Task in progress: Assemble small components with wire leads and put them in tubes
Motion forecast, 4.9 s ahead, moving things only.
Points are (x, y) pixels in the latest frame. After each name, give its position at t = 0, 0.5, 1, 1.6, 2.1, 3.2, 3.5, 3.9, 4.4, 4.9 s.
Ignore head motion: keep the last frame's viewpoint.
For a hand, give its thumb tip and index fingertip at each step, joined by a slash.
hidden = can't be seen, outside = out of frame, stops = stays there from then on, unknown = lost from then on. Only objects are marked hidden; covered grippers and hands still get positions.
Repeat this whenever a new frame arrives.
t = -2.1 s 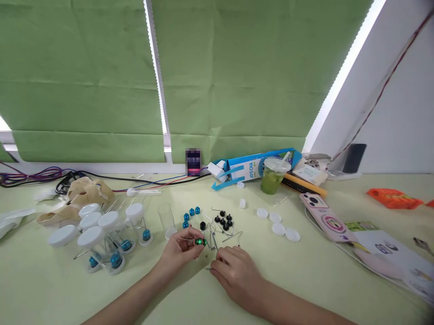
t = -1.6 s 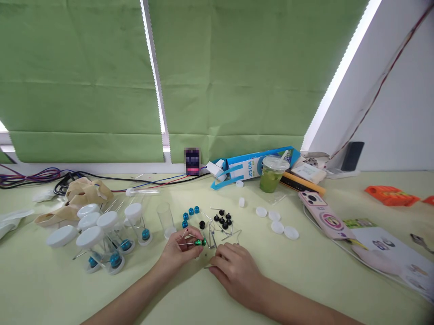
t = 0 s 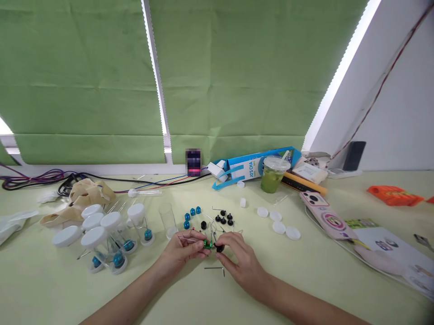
left hand: (203, 243)/(205, 239) (203, 244)/(201, 243) (203, 243)/(201, 243) (204, 246)/(202, 244) (205, 247)/(203, 246) (206, 247)/(203, 245) (206, 246)/(203, 245) (208, 248)/(205, 247) stops

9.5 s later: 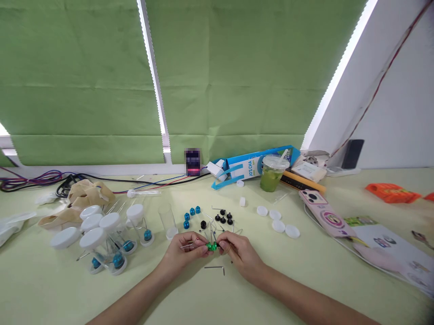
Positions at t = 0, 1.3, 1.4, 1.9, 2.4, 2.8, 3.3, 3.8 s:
left hand: (208, 248)/(205, 250) (209, 247)/(207, 249) (208, 247)/(206, 248) (206, 245)/(205, 246) (205, 243)/(205, 241) (205, 243)/(205, 240) (205, 243)/(206, 241) (206, 245)/(207, 243)
right hand: (223, 241)/(220, 251) (222, 239)/(225, 245) (222, 240)/(224, 244) (220, 247)/(218, 242) (220, 245)/(220, 239) (220, 244)/(218, 241) (220, 243)/(217, 243) (221, 242)/(217, 245)

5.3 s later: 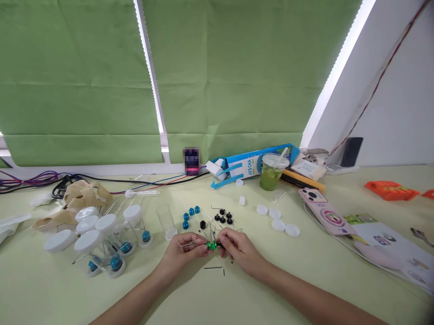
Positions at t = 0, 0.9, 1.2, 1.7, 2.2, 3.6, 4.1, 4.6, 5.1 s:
right hand: (222, 237)/(220, 247) (219, 247)/(218, 238) (220, 248)/(218, 238) (220, 248)/(221, 238) (221, 248)/(222, 235) (222, 246)/(215, 240) (222, 245)/(215, 241) (222, 242)/(214, 241) (220, 247)/(214, 240)

